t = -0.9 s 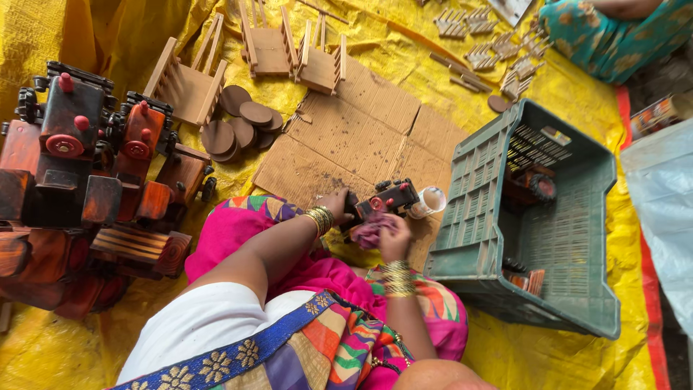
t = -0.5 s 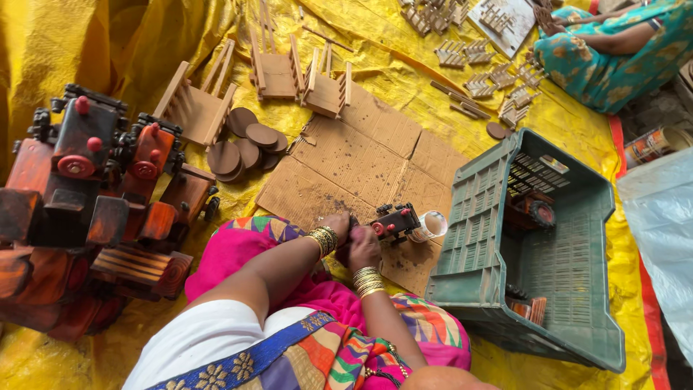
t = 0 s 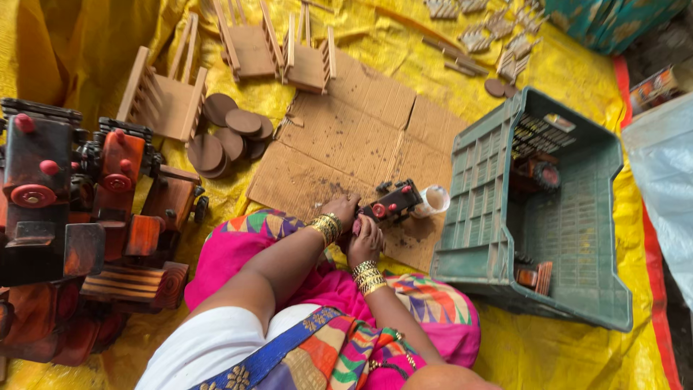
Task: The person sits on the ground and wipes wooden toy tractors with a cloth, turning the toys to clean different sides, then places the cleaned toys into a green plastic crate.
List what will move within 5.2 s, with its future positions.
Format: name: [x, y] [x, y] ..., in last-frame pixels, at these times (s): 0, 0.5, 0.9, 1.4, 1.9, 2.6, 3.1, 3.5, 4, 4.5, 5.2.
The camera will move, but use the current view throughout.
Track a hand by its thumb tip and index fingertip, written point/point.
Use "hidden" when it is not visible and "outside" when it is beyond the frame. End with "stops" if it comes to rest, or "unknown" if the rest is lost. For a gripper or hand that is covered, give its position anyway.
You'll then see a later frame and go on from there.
maroon wiping cloth: [356, 229] [373, 224] [365, 228] [383, 223] [375, 231] [371, 236] [375, 241] [370, 247] [364, 257] [339, 206] [348, 221]
left hand: [357, 213]/[354, 199] [351, 221]/[348, 208] [354, 219]/[342, 208] [357, 220]/[351, 210] [355, 233]/[353, 222] [357, 227]/[355, 219] [360, 227]/[357, 216] [352, 227]/[353, 217] [351, 225]/[354, 216] [343, 242]/[347, 205] [343, 243]/[351, 214]
right hand: [357, 228]/[362, 212] [385, 217]/[392, 205] [364, 222]/[369, 223] [380, 219]/[381, 220] [385, 222]/[382, 218] [374, 236]/[382, 216] [379, 244]/[376, 231] [370, 265]/[369, 247] [364, 271]/[360, 258] [348, 208]/[348, 191] [351, 232]/[348, 217]

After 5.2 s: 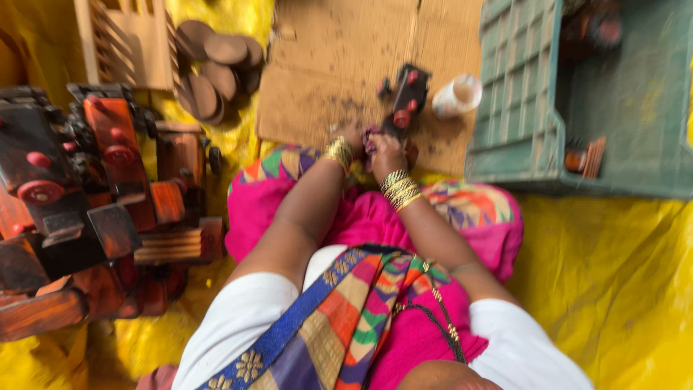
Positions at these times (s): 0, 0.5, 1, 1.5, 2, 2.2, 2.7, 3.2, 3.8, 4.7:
maroon wiping cloth: [370, 139] [422, 152] [401, 161] [387, 137] [397, 159] [396, 160] [397, 155] [400, 155] [405, 158] [397, 143]
left hand: [369, 162]/[372, 131] [376, 169]/[374, 105] [374, 161]/[378, 124] [379, 156]/[373, 119] [386, 156]/[380, 128] [388, 155]/[380, 128] [389, 158]/[380, 128] [385, 153]/[379, 130] [389, 153]/[380, 127] [384, 144]/[378, 129]
right hand: [375, 150]/[369, 135] [429, 153]/[427, 142] [403, 181]/[400, 162] [391, 136]/[386, 130] [384, 130]/[386, 131] [389, 128]/[395, 132] [392, 122]/[396, 131] [394, 127]/[398, 132] [397, 126]/[398, 133] [407, 121]/[403, 133]

